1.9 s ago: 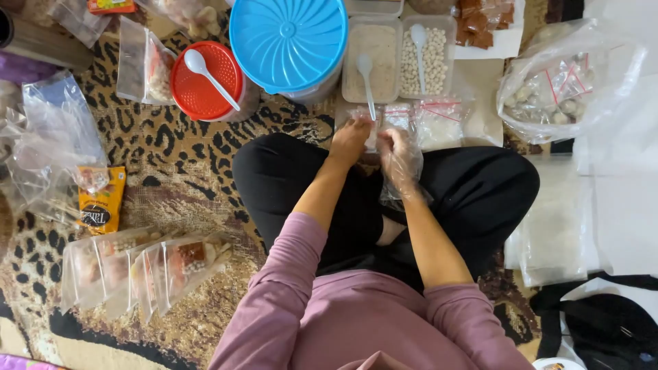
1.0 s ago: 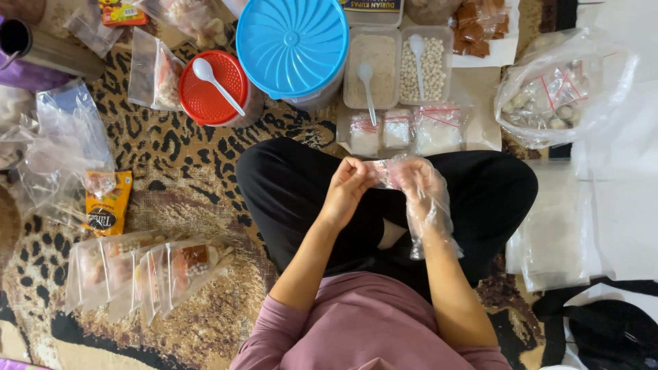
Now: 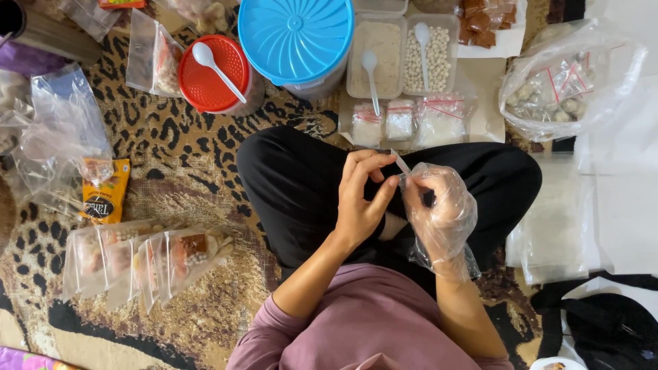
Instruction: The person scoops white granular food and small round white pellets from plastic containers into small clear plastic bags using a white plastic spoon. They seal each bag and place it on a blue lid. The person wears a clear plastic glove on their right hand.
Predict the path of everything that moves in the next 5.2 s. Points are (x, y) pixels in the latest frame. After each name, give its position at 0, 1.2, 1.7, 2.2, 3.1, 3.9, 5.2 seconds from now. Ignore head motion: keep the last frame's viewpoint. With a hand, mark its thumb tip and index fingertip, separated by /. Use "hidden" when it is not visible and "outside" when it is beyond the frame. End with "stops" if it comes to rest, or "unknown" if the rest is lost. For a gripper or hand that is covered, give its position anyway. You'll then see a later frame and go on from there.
small clear zip bag: (401, 166) (384, 166) (384, 180) (383, 180) (393, 113) (388, 110) (387, 108)
left hand: (398, 177)/(393, 153) (394, 175)/(385, 176) (377, 182)/(369, 189) (395, 198)/(396, 164) (401, 132)/(399, 105) (401, 131)/(395, 107) (396, 118)/(391, 97)
right hand: (405, 172)/(415, 182) (390, 186)/(392, 181) (391, 179)/(399, 190) (392, 184)/(393, 170) (413, 101)/(413, 99) (416, 87)/(421, 78) (426, 49)/(428, 45)

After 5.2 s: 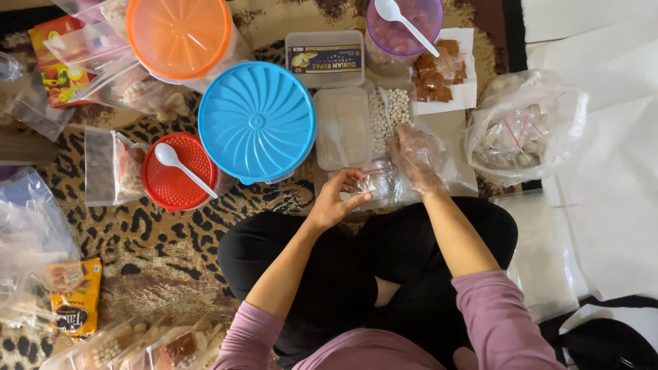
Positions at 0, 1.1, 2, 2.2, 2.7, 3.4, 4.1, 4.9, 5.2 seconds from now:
small clear zip bag: (360, 188) (360, 189) (350, 185) (352, 185) (346, 185) (348, 181) (350, 187) stops
white plastic spoon: (389, 115) (432, 130) (432, 138) (412, 158) (379, 183) (423, 140) (412, 169) (379, 190) (379, 198)
left hand: (370, 199)/(362, 176) (373, 199)/(364, 177) (369, 193)/(351, 168) (369, 195)/(350, 168) (366, 194)/(346, 168) (368, 192)/(346, 165) (368, 197)/(349, 169) stops
right hand: (388, 123)/(389, 120) (444, 131)/(437, 129) (471, 131)/(452, 129) (451, 147)/(434, 146) (390, 185)/(388, 182) (444, 133)/(434, 134) (449, 159)/(436, 157) (390, 188)/(389, 190) (379, 198)/(382, 200)

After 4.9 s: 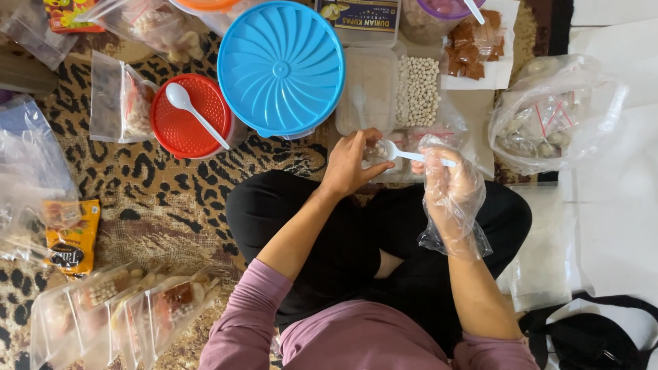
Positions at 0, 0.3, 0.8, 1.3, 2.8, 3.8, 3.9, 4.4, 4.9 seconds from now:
small clear zip bag: (375, 153) (376, 154) (369, 139) (375, 151) (370, 149) stops
white plastic spoon: (411, 155) (409, 163) (460, 103) (456, 109) (445, 109) (427, 142) (410, 150) (405, 154) (404, 155)
left hand: (390, 165)/(377, 136) (391, 166)/(379, 137) (377, 146)/(369, 124) (391, 163)/(381, 134) (389, 164)/(377, 131) stops
right hand: (426, 153)/(425, 154) (412, 162)/(416, 164) (470, 104)/(467, 101) (482, 104)/(469, 104) (462, 104)/(454, 104) (458, 133)/(446, 132) (421, 146)/(417, 147) (425, 147)/(417, 151) (423, 149)/(414, 153)

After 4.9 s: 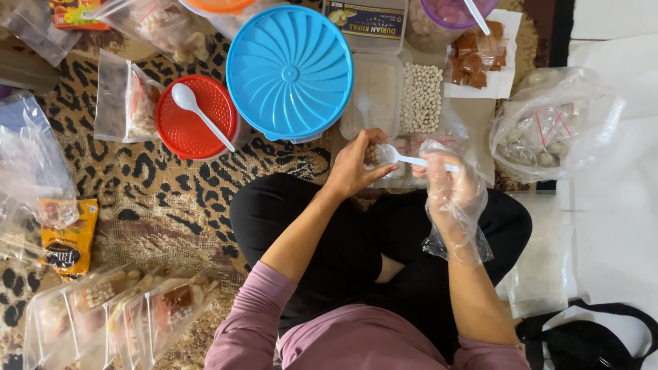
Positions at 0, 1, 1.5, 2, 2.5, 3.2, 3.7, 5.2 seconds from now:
white plastic spoon: (413, 160) (451, 124) (466, 129) (413, 160) (412, 159) (458, 128) (392, 110) (444, 120)
right hand: (433, 155)/(424, 159) (478, 119)/(463, 120) (503, 134)/(487, 128) (426, 158)/(423, 161) (432, 156)/(422, 160) (514, 125)/(491, 123) (407, 109)/(408, 120) (466, 123)/(459, 126)

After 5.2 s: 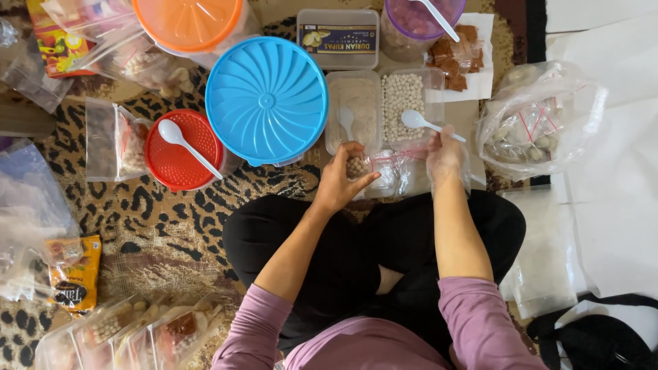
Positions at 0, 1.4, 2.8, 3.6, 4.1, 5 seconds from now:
small clear zip bag: (357, 165) (356, 164) (358, 167) (389, 251) (387, 276) (393, 278)
white plastic spoon: (429, 125) (426, 123) (413, 118) stops
left hand: (378, 175)/(360, 147) (379, 173)/(359, 145) (379, 180)/(361, 150) (393, 259)/(387, 246) (396, 290)/(390, 261) (406, 285)/(406, 263)
right hand: (451, 126)/(444, 129) (444, 115)/(449, 122) (405, 155)/(404, 150) (402, 248)/(404, 248) (400, 276)/(403, 280) (411, 285)/(406, 283)

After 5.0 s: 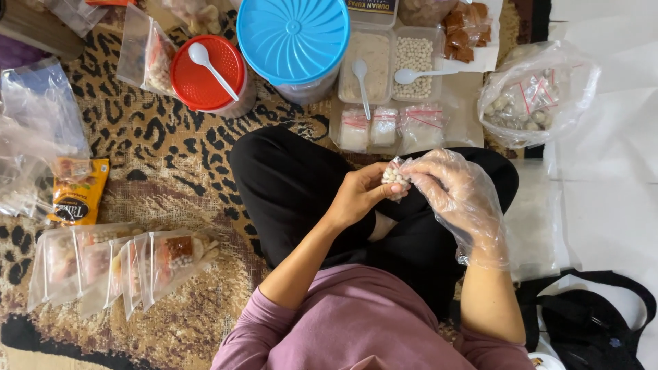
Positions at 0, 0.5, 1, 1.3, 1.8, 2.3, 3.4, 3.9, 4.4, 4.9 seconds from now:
small clear zip bag: (395, 177) (398, 192) (388, 188) (396, 183) (391, 186) (390, 182) (396, 185) stops
left hand: (406, 189)/(407, 173) (402, 184)/(406, 180) (384, 169)/(397, 179) (401, 177)/(409, 181) (393, 170)/(403, 184) (395, 166)/(405, 182) (406, 180)/(406, 176) (397, 172)/(399, 170) (403, 180)/(400, 176) (396, 176)/(396, 174)
right hand: (412, 174)/(408, 174) (403, 175)/(404, 177) (395, 180)/(399, 184) (407, 173)/(409, 178) (396, 180)/(399, 178) (401, 171)/(402, 173) (408, 172)/(412, 180) (412, 177)/(415, 181) (406, 181)/(410, 185) (406, 181)/(410, 184)

